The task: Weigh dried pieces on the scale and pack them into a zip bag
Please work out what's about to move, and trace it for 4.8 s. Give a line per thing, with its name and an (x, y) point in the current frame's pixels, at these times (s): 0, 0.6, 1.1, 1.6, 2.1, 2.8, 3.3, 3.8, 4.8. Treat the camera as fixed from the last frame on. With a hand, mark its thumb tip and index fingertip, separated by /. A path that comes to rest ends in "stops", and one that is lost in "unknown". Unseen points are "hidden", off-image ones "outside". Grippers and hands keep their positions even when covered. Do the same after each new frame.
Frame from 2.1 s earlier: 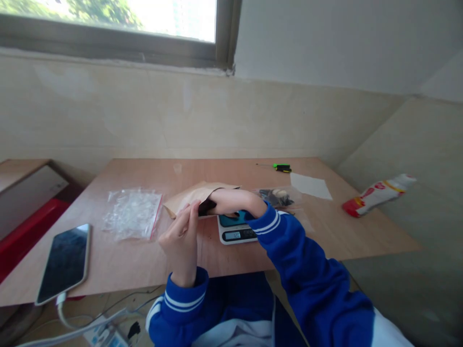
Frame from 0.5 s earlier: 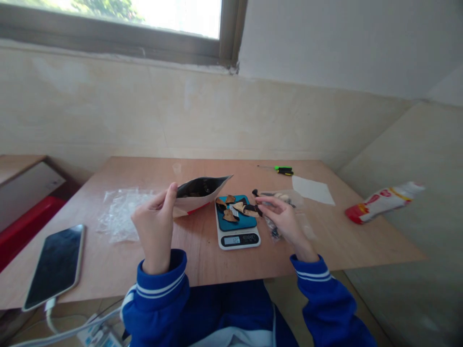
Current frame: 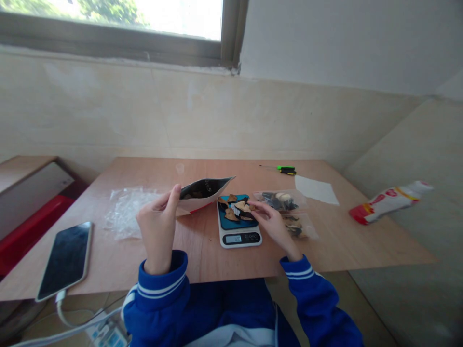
brown paper pouch with red label: (199, 198) (200, 199) (200, 199) (196, 195) (180, 183) (186, 183) stops
clear zip bag: hidden hidden hidden hidden hidden hidden (139, 210) (137, 215) (219, 221)
tan dried slice: (250, 201) (248, 201) (248, 199) (250, 196) (257, 198) (271, 218) (271, 232) stops
left hand: (179, 189)/(184, 198) (180, 190)/(185, 198) (181, 190)/(185, 199) (175, 181)/(179, 197) (151, 160)/(154, 182) (162, 184)/(154, 178) (163, 218)/(157, 212) (151, 227)/(150, 228) (208, 232)/(205, 239)
right hand: (252, 211)/(248, 204) (251, 212)/(244, 204) (250, 208)/(243, 199) (253, 204)/(248, 194) (260, 205)/(260, 196) (274, 225)/(273, 217) (274, 239)/(268, 231) (280, 237)/(276, 228) (230, 218)/(230, 221)

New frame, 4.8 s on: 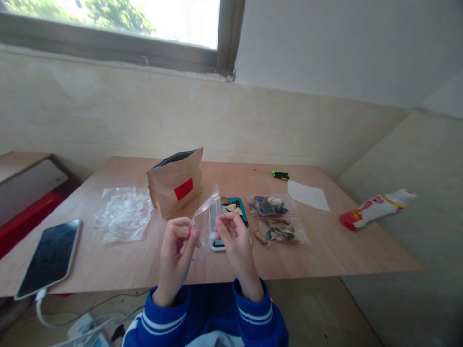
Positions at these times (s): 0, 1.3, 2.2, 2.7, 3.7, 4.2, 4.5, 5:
clear zip bag: (205, 222) (191, 229) (190, 228) (189, 229) (190, 231) (190, 230) (189, 230) (196, 249)
left hand: (194, 232)/(192, 239) (182, 226)/(185, 232) (182, 217)/(179, 231) (181, 217)/(178, 231) (181, 218)/(178, 231) (182, 222)/(179, 234) (182, 223)/(180, 235) (201, 238)/(201, 248)
right hand: (217, 219)/(218, 222) (241, 217)/(238, 213) (253, 223)/(250, 214) (254, 226)/(254, 226) (246, 219)/(244, 217) (245, 217)/(245, 212) (246, 215)/(241, 210) (187, 245)/(176, 249)

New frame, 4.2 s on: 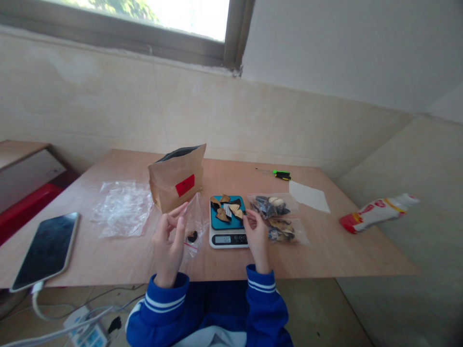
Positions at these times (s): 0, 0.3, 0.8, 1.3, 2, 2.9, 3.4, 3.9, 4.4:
clear zip bag: (191, 227) (190, 227) (197, 247) (196, 245) (186, 232) (186, 233) (185, 233) (185, 233) (191, 235)
left hand: (183, 219)/(180, 231) (183, 220)/(180, 232) (202, 236)/(202, 246) (193, 230)/(195, 236) (171, 219)/(166, 233) (174, 220)/(168, 233) (172, 219)/(166, 233) (173, 219)/(167, 232) (183, 218)/(177, 232)
right hand: (245, 216)/(245, 211) (248, 215)/(243, 209) (187, 242)/(175, 246) (197, 251)/(189, 249) (238, 205)/(237, 202) (254, 214)/(250, 214) (248, 219)/(241, 212) (240, 220)/(241, 215) (238, 214)/(241, 207)

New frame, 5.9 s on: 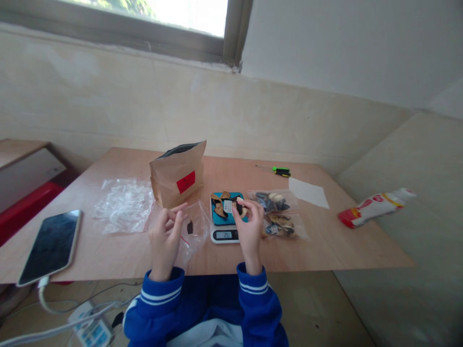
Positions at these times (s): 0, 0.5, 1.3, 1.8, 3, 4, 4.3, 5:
clear zip bag: (192, 230) (187, 231) (188, 231) (194, 239) (195, 230) (223, 222) (215, 224) (219, 223)
bunch of dried pieces: (230, 208) (221, 206) (225, 204) (195, 228) (198, 225) (223, 228) (215, 231) (222, 230)
left hand: (182, 213)/(177, 226) (177, 213)/(173, 225) (179, 213)/(176, 224) (187, 211)/(185, 222) (183, 210)/(181, 222) (206, 212)/(208, 213) (188, 207)/(191, 212) (191, 208)/(193, 210)
right hand: (236, 207)/(238, 204) (218, 206)/(218, 194) (224, 206)/(219, 197) (195, 214)/(185, 208) (207, 212)/(198, 203) (254, 205)/(247, 217) (241, 211)/(233, 221) (244, 209)/(239, 210)

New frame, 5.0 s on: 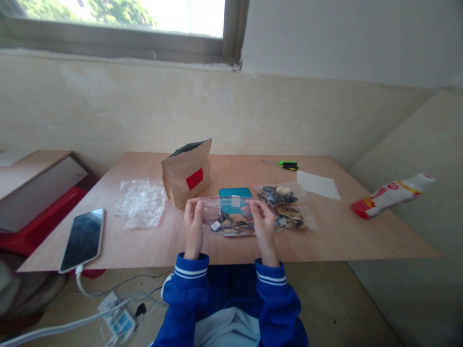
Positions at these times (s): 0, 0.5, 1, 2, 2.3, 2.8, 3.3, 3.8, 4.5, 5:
clear zip bag: (228, 216) (226, 215) (219, 216) (222, 218) (220, 221) (224, 221) (225, 224) (224, 224) (219, 225) (220, 226)
bunch of dried pieces: (231, 223) (230, 220) (222, 220) (218, 219) (219, 222) (223, 224) (226, 227) (224, 228) (218, 227) (222, 230)
left hand: (201, 202)/(202, 205) (200, 203)/(200, 206) (195, 202)/(198, 204) (208, 209)/(208, 210) (212, 213)/(212, 212) (214, 212)/(214, 211) (219, 215)/(219, 215) (220, 215)/(220, 218) (208, 212)/(211, 213) (217, 213)/(216, 213)
right hand: (252, 201)/(246, 204) (255, 203)/(247, 205) (238, 206)/(236, 204) (238, 205)/(242, 189) (226, 211)/(224, 216) (232, 209)/(229, 211) (231, 210)/(228, 218) (226, 213)/(221, 214) stops

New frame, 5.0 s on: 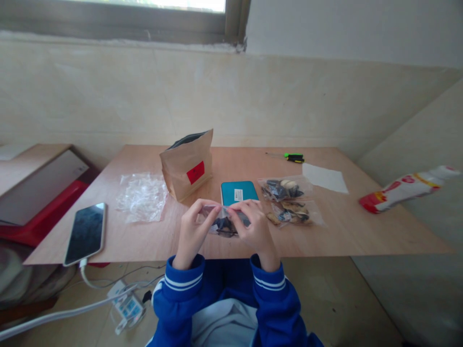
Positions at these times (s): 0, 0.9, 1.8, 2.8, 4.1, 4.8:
brown paper pouch with red label: (187, 166) (187, 166) (187, 166) (187, 166) (187, 162) (194, 182)
clear zip bag: (222, 222) (218, 219) (221, 209) (292, 209) hidden hidden
bunch of dried pieces: (224, 226) (219, 224) (230, 216) (290, 211) hidden hidden
left hand: (219, 209)/(218, 209) (201, 204)/(205, 208) (186, 198)/(198, 199) (180, 198)/(192, 203) (184, 162)/(178, 145) (194, 191)/(203, 188)
right hand: (230, 211)/(227, 212) (233, 209)/(228, 217) (238, 211)/(242, 201) (296, 204)/(297, 203) (247, 178)/(237, 168) (210, 180)/(199, 187)

